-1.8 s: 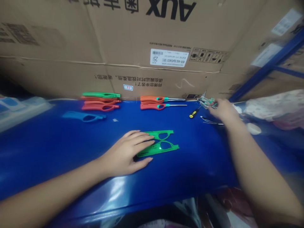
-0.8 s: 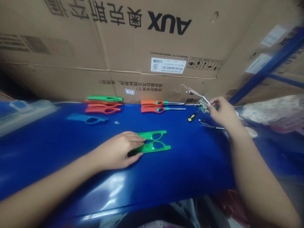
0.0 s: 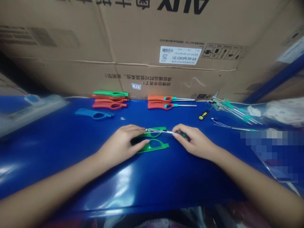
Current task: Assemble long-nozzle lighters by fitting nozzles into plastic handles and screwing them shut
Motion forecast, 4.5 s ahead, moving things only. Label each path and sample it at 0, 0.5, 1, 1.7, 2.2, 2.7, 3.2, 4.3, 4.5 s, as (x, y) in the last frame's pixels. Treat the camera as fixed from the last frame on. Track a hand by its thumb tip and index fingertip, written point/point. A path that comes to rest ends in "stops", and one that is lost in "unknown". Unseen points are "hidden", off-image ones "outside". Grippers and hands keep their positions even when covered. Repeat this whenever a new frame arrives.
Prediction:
metal lighter nozzle with teal collar and wires: (175, 133) (176, 133) (179, 138) (174, 139) (173, 141) (173, 145) stops
left hand: (149, 142)/(150, 134) (147, 138)/(148, 132) (150, 146)/(158, 137) (148, 140)/(153, 136) (147, 141)/(150, 138) (146, 144)/(151, 143) (146, 144)/(151, 143) (150, 146)/(154, 143) (150, 146)/(154, 143)
right hand: (174, 135)/(173, 136) (177, 135)/(177, 136) (172, 143)/(185, 142) (174, 142)/(176, 139) (174, 143)/(171, 143) (172, 147)/(171, 147) (173, 148)/(172, 148) (168, 144)/(171, 145) (168, 143)/(170, 145)

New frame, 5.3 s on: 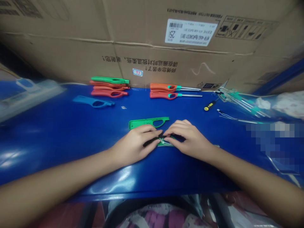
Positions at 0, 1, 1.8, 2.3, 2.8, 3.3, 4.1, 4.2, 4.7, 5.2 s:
metal lighter nozzle with teal collar and wires: (185, 143) (187, 144) (186, 144) (186, 143) (182, 141) (178, 136) stops
green plastic handle half: (157, 141) (158, 141) (158, 141) (159, 141) (156, 140) (154, 137) stops
left hand: (159, 141)/(166, 134) (158, 146)/(164, 135) (158, 146)/(164, 135) (158, 146)/(164, 140) (155, 144)/(159, 138) (154, 144)/(162, 140) stops
right hand: (165, 138)/(165, 139) (169, 139)/(166, 139) (168, 139)/(166, 140) (169, 139)/(164, 139) (170, 147)/(164, 144) (177, 144)/(175, 146) (174, 139)/(171, 141) (174, 139)/(172, 141) (175, 138)/(172, 140) (171, 137)/(171, 140)

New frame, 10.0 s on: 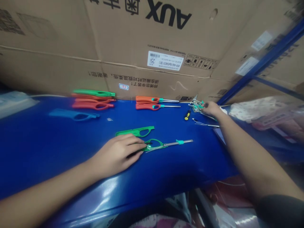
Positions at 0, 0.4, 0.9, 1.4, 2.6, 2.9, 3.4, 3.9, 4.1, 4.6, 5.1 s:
metal lighter nozzle with teal collar and wires: (170, 144) (170, 144) (170, 144) (170, 144) (170, 144) (170, 144) (165, 145) stops
small teal plastic trigger: hidden (203, 103) (173, 116) (164, 127) (156, 142) (153, 144) (150, 145) stops

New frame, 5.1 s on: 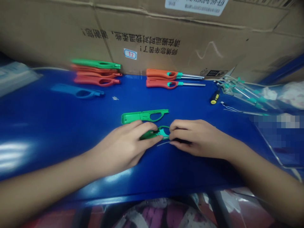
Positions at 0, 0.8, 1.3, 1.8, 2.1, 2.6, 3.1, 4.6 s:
metal lighter nozzle with teal collar and wires: (181, 134) (183, 135) (182, 133) (182, 134) (186, 130) stops
left hand: (148, 143)/(163, 137) (150, 142)/(161, 138) (148, 144)/(160, 138) (150, 145)/(160, 138) (151, 141)/(157, 134) (149, 139)/(158, 134) (150, 138)/(159, 133) (157, 133)/(163, 134)
right hand: (174, 142)/(172, 143) (175, 139)/(176, 140) (174, 139)/(169, 134) (171, 146)/(159, 133) (171, 143)/(159, 130) (221, 93)/(218, 91) (227, 94)/(226, 87) (161, 130)/(159, 124)

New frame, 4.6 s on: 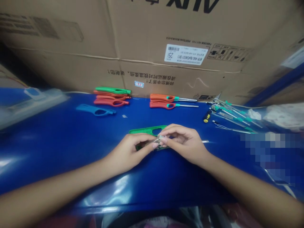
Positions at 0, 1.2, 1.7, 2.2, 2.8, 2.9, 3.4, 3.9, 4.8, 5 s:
clear lighter fuel tank: (157, 141) (149, 143) stops
left hand: (159, 145)/(164, 146) (156, 146)/(154, 144) (157, 146)/(156, 142) (157, 148)/(159, 142) stops
right hand: (162, 142)/(160, 137) (166, 147)/(164, 147) (166, 142)/(164, 144) (165, 144)/(165, 147) (165, 144)/(166, 148) (165, 144)/(165, 148) (165, 146)/(163, 149) (164, 143)/(165, 148) (165, 141)/(166, 145) (165, 141)/(165, 145)

